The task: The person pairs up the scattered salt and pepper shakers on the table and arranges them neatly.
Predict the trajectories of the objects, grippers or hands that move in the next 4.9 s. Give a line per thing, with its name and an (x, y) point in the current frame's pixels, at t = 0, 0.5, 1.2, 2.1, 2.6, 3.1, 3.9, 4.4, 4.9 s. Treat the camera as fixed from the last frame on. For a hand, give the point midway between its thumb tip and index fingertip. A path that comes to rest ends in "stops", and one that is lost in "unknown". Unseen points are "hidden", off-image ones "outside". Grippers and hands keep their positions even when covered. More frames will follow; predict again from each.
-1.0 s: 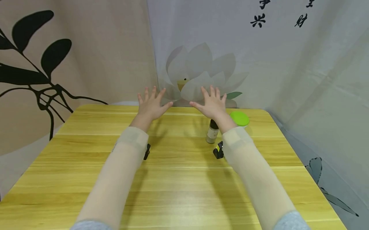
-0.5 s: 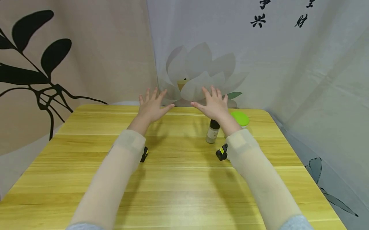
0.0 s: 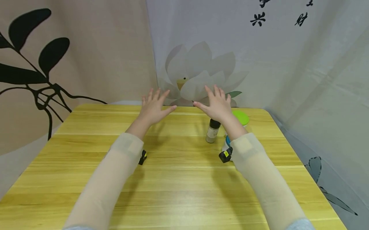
left hand: (169, 98) (173, 100) (177, 103) (185, 108) (188, 111) (191, 113) (196, 118) (201, 120) (205, 122)

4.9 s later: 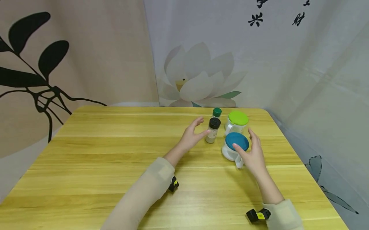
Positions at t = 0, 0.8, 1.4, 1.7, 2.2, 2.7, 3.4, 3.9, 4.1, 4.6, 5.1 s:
left hand: (204, 123) (208, 122) (209, 122) (210, 122) (211, 121) stops

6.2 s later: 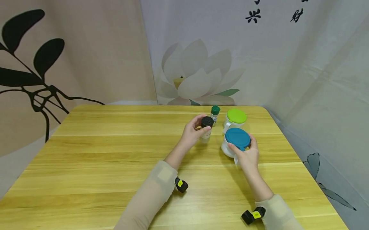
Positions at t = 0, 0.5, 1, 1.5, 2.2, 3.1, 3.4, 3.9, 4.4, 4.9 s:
black-capped spice shaker: (206, 129) (201, 128) (195, 128) (189, 129) (180, 131) (166, 132) (163, 132) (157, 134) (153, 135) (148, 138)
blue-lidded seasoning jar with white handle: (236, 142) (233, 141) (230, 140) (225, 140) (218, 140) (209, 139) (204, 139) (200, 140) (193, 141) (188, 142)
left hand: (205, 121) (200, 121) (193, 120) (187, 122) (177, 123) (163, 124) (160, 125) (154, 127) (149, 128) (144, 131)

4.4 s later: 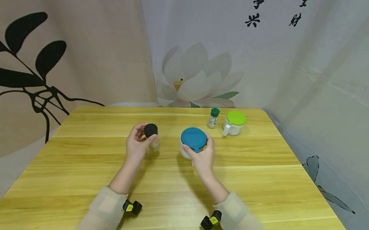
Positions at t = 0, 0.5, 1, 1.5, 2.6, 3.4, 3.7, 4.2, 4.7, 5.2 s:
black-capped spice shaker: (153, 137) (148, 139) (145, 140) (143, 141) (134, 143) stops
blue-lidded seasoning jar with white handle: (193, 142) (188, 144) (182, 144) (178, 145) (165, 148) (162, 149) (160, 149) stops
left hand: (149, 130) (144, 132) (141, 133) (138, 134) (129, 135) stops
right hand: (191, 138) (185, 139) (178, 140) (174, 140) (161, 143) (158, 144) (156, 144) stops

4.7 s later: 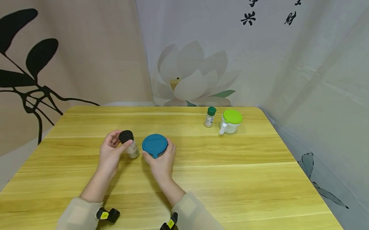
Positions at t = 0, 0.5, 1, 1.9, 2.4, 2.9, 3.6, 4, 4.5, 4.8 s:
left hand: (124, 136) (125, 136) (125, 136) (125, 135) (125, 134) (123, 131) (123, 127) (120, 125) stops
right hand: (151, 144) (151, 144) (150, 145) (150, 145) (150, 144) (153, 144) (158, 142) (164, 141) (171, 139) (175, 139)

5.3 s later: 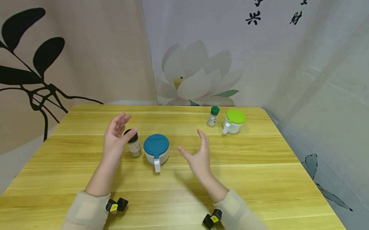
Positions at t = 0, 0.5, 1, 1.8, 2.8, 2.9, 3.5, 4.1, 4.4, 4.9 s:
left hand: (128, 120) (132, 119) (140, 119) (158, 119) (177, 122) (179, 123) (189, 125) (198, 125) (201, 123) (204, 120)
right hand: (185, 137) (196, 136) (203, 135) (216, 131) (227, 128) (228, 128) (233, 126) (234, 125) (234, 124) (233, 122)

